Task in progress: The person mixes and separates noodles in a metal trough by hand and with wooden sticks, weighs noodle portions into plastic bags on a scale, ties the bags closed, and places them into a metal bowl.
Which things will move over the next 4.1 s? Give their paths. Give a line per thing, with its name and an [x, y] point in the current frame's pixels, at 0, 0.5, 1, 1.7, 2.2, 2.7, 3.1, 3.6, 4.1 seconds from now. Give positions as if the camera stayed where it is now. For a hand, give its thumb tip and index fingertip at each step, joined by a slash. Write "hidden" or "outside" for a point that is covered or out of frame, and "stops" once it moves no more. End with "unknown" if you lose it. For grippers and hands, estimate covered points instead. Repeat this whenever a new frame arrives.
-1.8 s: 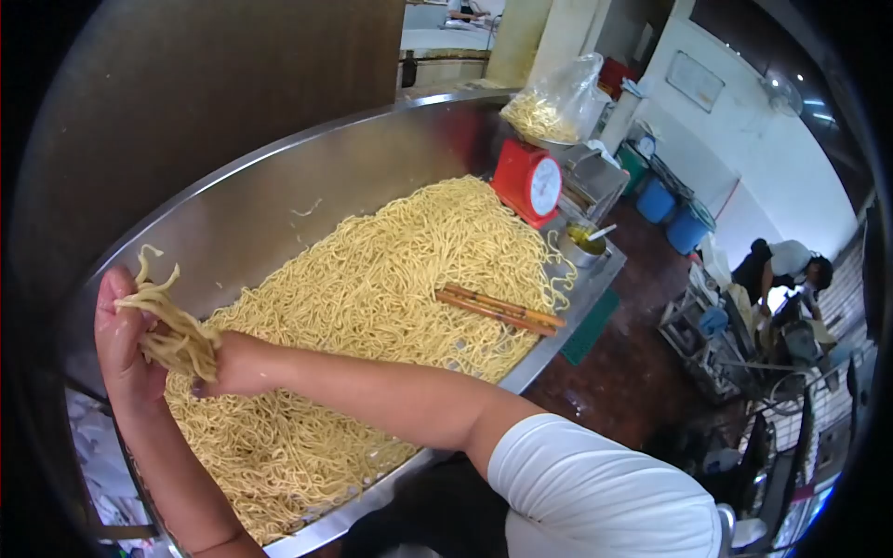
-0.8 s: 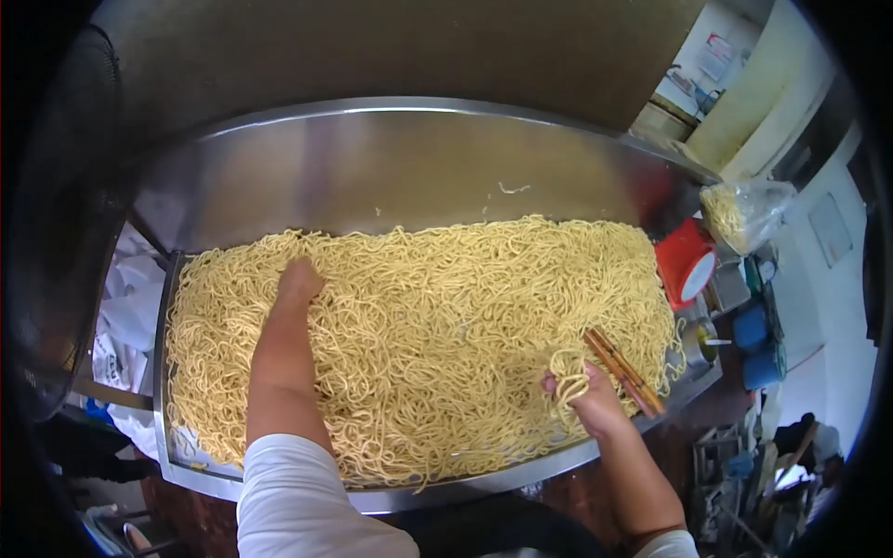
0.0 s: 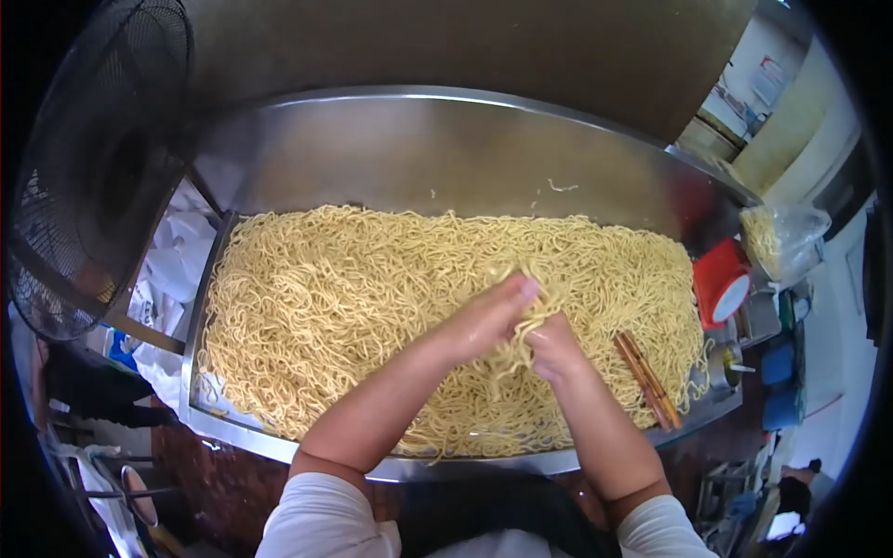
clear plastic bag of noodles: [774, 240] [774, 240] [774, 240] [774, 240] [775, 255] [786, 258] [786, 252] [773, 247] [773, 249]
handful of yellow noodles: [522, 324] [602, 314] [694, 312] [769, 295] [859, 268] [849, 215] [786, 229] hidden hidden
left hand: [539, 293]/[542, 283] [573, 378]/[584, 312] [618, 313]/[616, 311] [753, 268]/[744, 267] [804, 266]/[800, 249] [811, 225]/[806, 229] [826, 202]/[816, 201] [817, 210]/[809, 203] [808, 220]/[801, 215]
right hand: [499, 317]/[501, 286] [594, 314]/[591, 294] [696, 312]/[690, 297] [793, 302]/[788, 293] unknown

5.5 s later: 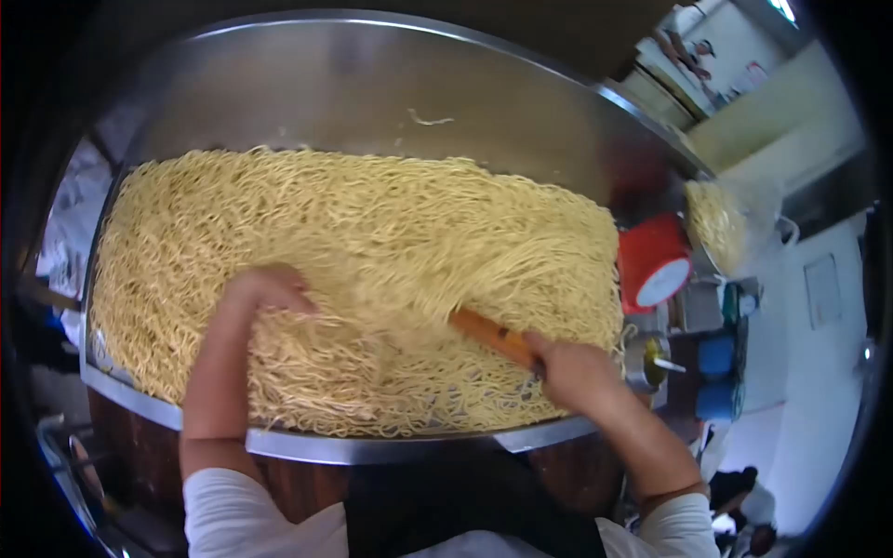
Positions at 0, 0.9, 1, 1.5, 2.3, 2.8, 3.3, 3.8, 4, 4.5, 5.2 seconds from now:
pair of wooden sticks: [505, 340] [617, 367] [612, 373] [573, 377] stops
handful of yellow noodles: hidden [386, 231] [411, 265] [424, 299] [762, 256] [738, 87] [789, 271] [713, 307] [774, 288] [833, 218] [758, 243]
left hand: [321, 313]/[309, 282] [410, 260]/[394, 243] [433, 293]/[419, 270] [436, 314]/[417, 285] [774, 253]/[765, 245] unknown
right hand: [561, 371]/[547, 338] [653, 419]/[647, 388] [646, 428]/[640, 393] [603, 325]/[613, 311] [747, 292]/[743, 256] [628, 342]/[628, 337] [681, 341]/[690, 284] [725, 277]/[711, 268] [787, 264]/[784, 256] unknown

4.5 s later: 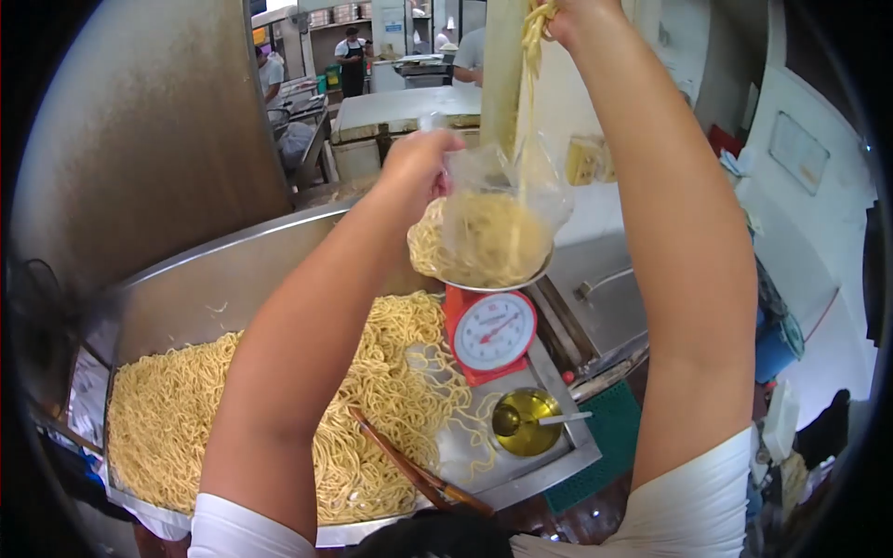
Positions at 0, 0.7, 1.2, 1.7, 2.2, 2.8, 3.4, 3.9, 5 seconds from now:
clear plastic bag of noodles: [484, 230] [479, 232] [484, 233] [477, 230] [335, 411] [274, 521] [268, 505] [292, 512] [281, 507]
handful of yellow noodles: [534, 42] [502, 212] hidden hidden hidden hidden hidden hidden hidden
left hand: [460, 144]/[453, 135] [436, 135]/[433, 118] [448, 140]/[455, 131] [416, 97]/[427, 111] [94, 244]/[160, 222] [243, 519]/[211, 492] [208, 488]/[215, 484] [228, 511]/[220, 502] [240, 506]/[232, 489]
right hand: outside [489, 201]/[503, 210] [496, 162]/[489, 152] [566, 88]/[567, 104] [278, 60]/[286, 90] [152, 531]/[158, 530] [253, 524]/[237, 487] [245, 500]/[245, 489] [232, 478]/[232, 488]

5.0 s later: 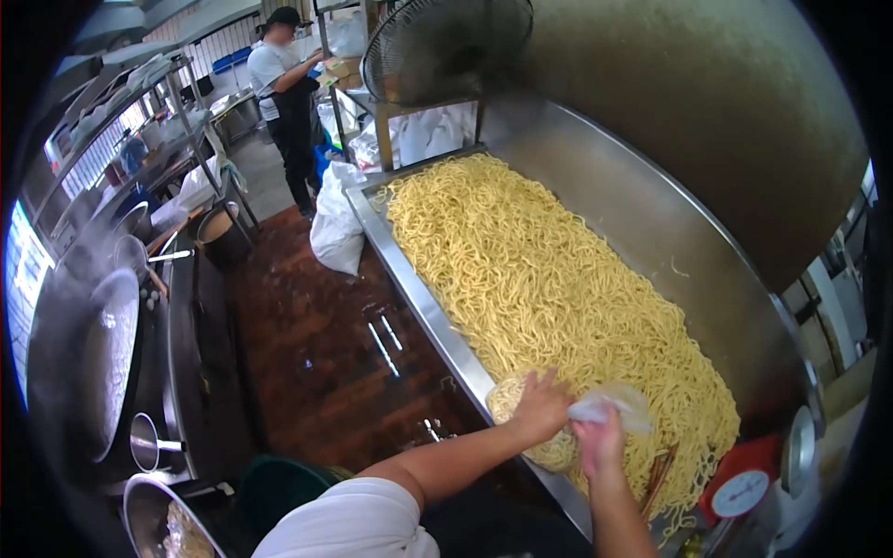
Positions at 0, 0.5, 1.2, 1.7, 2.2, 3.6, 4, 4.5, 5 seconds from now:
left hand: [563, 410]/[570, 392] [568, 420]/[578, 396] [573, 411]/[583, 390] [571, 418]/[571, 414] [560, 422]/[552, 415] [569, 415]/[554, 423] [567, 413]/[557, 418] [560, 411]/[556, 409] [568, 416]/[574, 407]
right hand: [611, 401]/[588, 401] [575, 410]/[563, 423] [571, 424]/[575, 408] [576, 432]/[576, 408] [561, 440]/[559, 449] [566, 420]/[571, 404] [565, 422]/[566, 419] [568, 431]/[565, 434] [584, 423]/[577, 428]

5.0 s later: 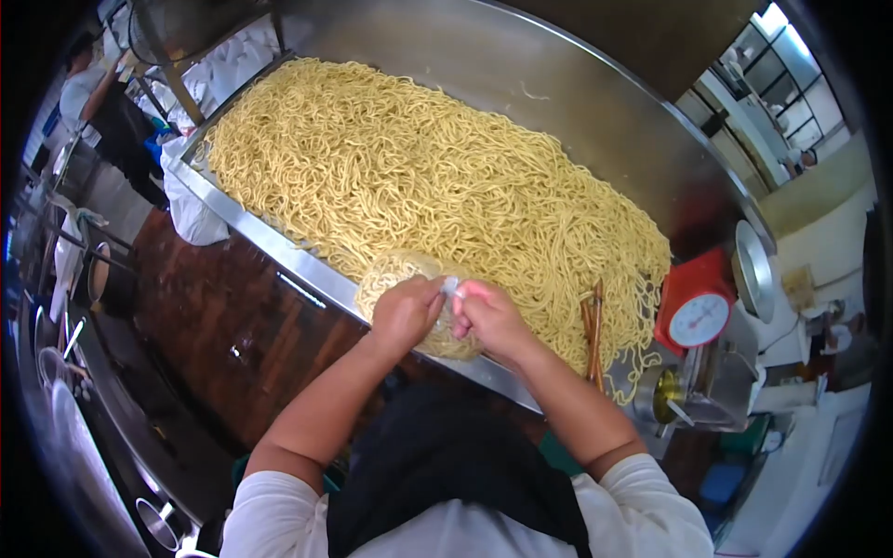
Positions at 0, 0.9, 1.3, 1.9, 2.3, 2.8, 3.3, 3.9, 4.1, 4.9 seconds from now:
clear plastic bag of noodles: [416, 300] [413, 319] [412, 320] [417, 314] [421, 313] [422, 314] [429, 322] [421, 315] stops
left hand: [441, 294]/[444, 282] [440, 299]/[441, 288] [441, 298]/[435, 293] [449, 294]/[443, 287] [450, 295]/[445, 289] [445, 294]/[441, 289] [438, 295]/[430, 290] [424, 285]/[427, 274] [422, 284]/[418, 279] [438, 288]/[430, 299]
right hand: [457, 299]/[451, 307] [461, 274]/[463, 282] [462, 286]/[474, 303] [467, 281]/[474, 279] [491, 268]/[491, 269] [486, 296]/[495, 302] [461, 299]/[461, 299] [441, 265]/[442, 271] [441, 283]/[437, 280] [439, 289]/[442, 286]

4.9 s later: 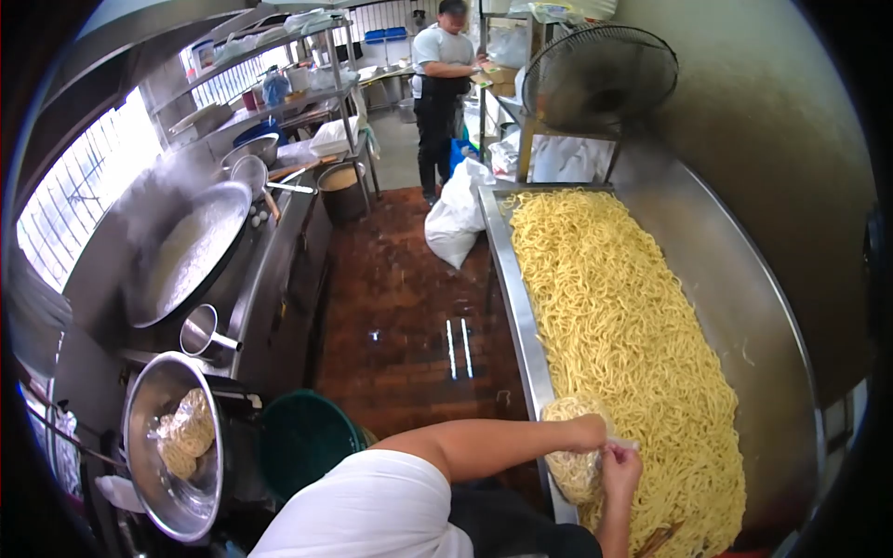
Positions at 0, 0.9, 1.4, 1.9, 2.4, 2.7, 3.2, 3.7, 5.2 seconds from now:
clear plastic bag of noodles: [578, 449] [573, 450] [574, 453] [577, 450] [577, 439] [583, 464] [354, 493] [171, 420] hidden
left hand: [604, 444]/[592, 447] [608, 442]/[595, 442] [598, 448]/[609, 435] [603, 448]/[609, 437] [611, 451]/[615, 445] [614, 462]/[608, 462] [349, 470]/[349, 480] [148, 394]/[152, 395] [409, 98]/[416, 104]
right hand: [605, 446]/[608, 445] [609, 450]/[610, 454] [612, 454]/[609, 453] [612, 451]/[607, 454] [615, 443]/[611, 453] [631, 451]/[618, 462] [443, 505]/[429, 480] [367, 479]/[371, 465] [493, 254]/[498, 255]

